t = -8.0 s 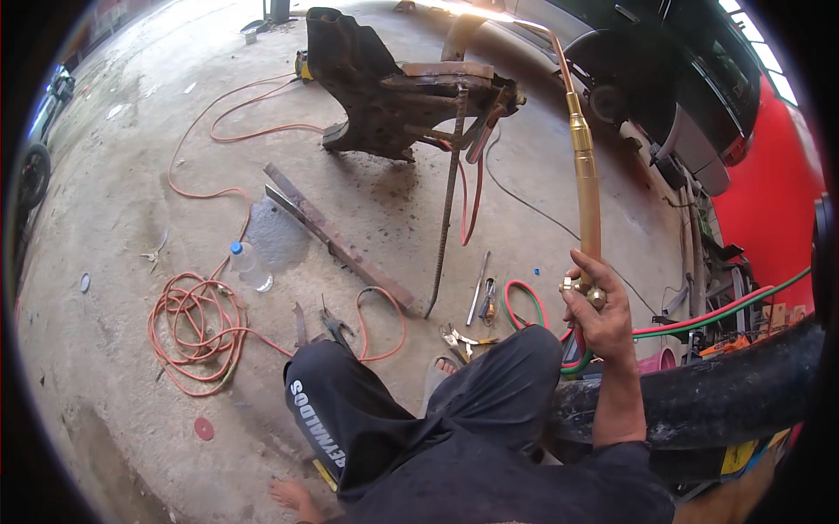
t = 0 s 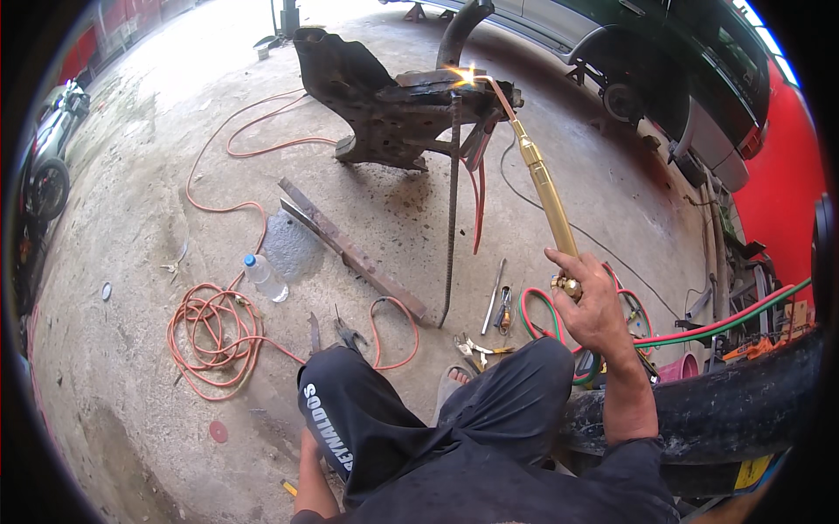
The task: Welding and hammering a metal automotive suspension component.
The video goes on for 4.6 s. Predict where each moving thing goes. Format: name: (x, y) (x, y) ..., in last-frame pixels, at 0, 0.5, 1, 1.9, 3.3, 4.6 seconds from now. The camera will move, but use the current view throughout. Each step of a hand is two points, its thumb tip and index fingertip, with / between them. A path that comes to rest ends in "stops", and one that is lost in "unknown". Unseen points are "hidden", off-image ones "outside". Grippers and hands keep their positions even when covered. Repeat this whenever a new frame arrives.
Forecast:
brass gas torch: (541, 183) (542, 181) (543, 177) (545, 180) (562, 189) (583, 198)
yellow-handled ball-peen hammer: hidden hidden hidden (431, 67) (474, 73) (442, 63)
right hand: (561, 293)/(553, 253) (560, 286)/(551, 245) (562, 279)/(553, 239) (562, 277)/(551, 241) (571, 295)/(567, 257) (587, 308)/(584, 268)

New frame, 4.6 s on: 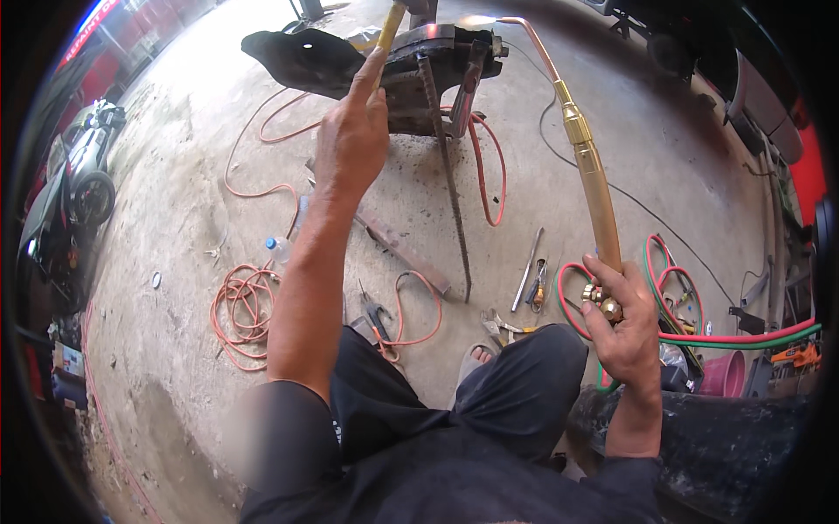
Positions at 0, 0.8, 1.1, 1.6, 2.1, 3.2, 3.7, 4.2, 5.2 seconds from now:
brass gas torch: (589, 164) (590, 161) (590, 157) (566, 152) (581, 158) (564, 258) (557, 258) stops
yellow-handled ball-peen hammer: (389, 29) (393, 61) (393, 58) (403, 36) (420, 25) (383, 54) (383, 58) (429, 40) (621, 193)
left hand: (384, 94)/(382, 50) (391, 120)/(383, 81) (389, 114)/(382, 77) (392, 91)/(394, 55) (396, 85)/(402, 38) (372, 106)/(368, 67) (378, 121)/(369, 83) (402, 100)/(407, 54) (298, 415)/(295, 421)
right hand: (592, 307)/(589, 256) (593, 310)/(590, 262) (596, 310)/(591, 263) (578, 291)/(571, 241) (583, 298)/(582, 248) (546, 293)/(552, 284) (546, 293)/(553, 283) (596, 188)/(601, 168) (639, 96)/(615, 93)

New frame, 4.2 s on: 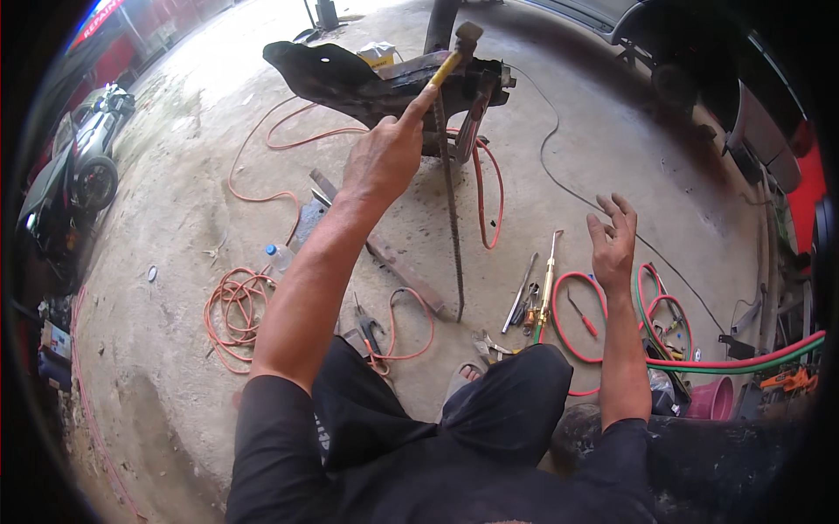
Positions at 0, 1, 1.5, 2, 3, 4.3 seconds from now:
yellow-handled ball-peen hammer: (446, 68) (616, 224) (580, 144) (510, 43) (472, 27) (469, 32)
black welding electrode holder: (367, 327) (367, 327) (367, 327) (358, 337) (326, 146) (408, 118)
left hand: (415, 123)/(424, 79) (285, 419)/(282, 425) (347, 433)/(343, 433) (366, 360)/(358, 360) (333, 165)/(332, 159) (419, 145)/(413, 143)
right hand: (592, 218)/(598, 199) (639, 131)/(616, 128) unknown

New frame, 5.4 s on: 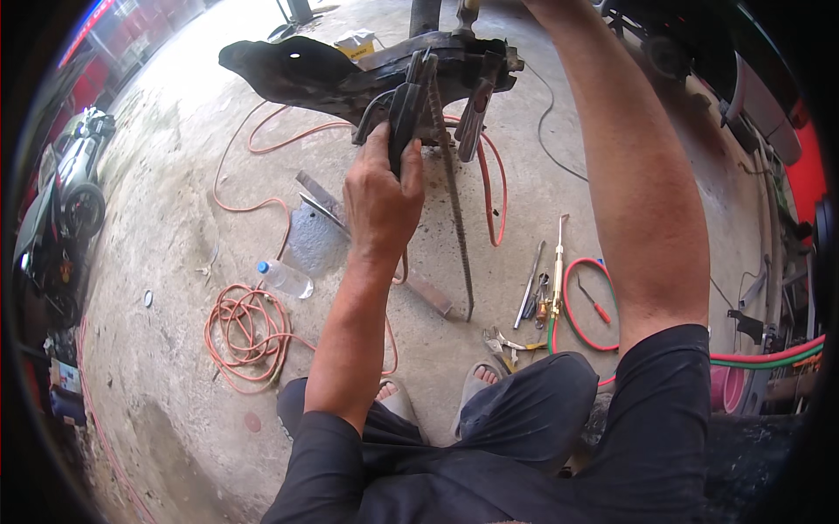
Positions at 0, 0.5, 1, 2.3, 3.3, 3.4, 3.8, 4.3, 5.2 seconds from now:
black welding electrode holder: (405, 115) (418, 117) (407, 112) (401, 111) (403, 110) (389, 108) (399, 111) (400, 121) (406, 107)

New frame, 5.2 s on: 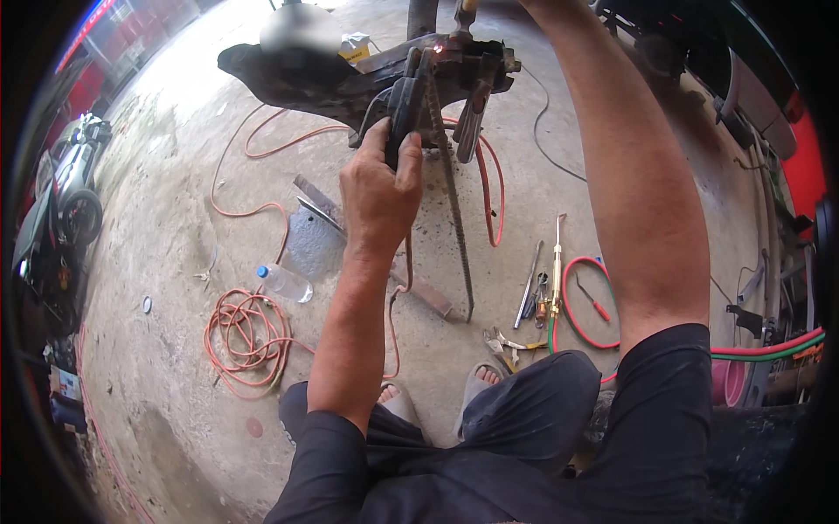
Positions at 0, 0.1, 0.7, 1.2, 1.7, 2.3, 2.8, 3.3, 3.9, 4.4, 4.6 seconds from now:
yellow-handled ball-peen hammer: (467, 9) (467, 9) (469, 9) (466, 14) (470, 10) (468, 10) (465, 8) (464, 9) (465, 9) (464, 7) outside
black welding electrode holder: (404, 109) (403, 108) (407, 108) (378, 109) (422, 107) (425, 108) (419, 107) (413, 105) (416, 105) (391, 113) (341, 186)
left hand: (414, 136)/(396, 124) (412, 137)/(394, 124) (416, 134)/(395, 121) (404, 144)/(391, 130) (429, 137)/(410, 122) (428, 139)/(408, 120) (424, 139)/(408, 126) (420, 134)/(403, 121) (422, 132)/(411, 119) (400, 144)/(387, 133) (347, 211)/(354, 208)

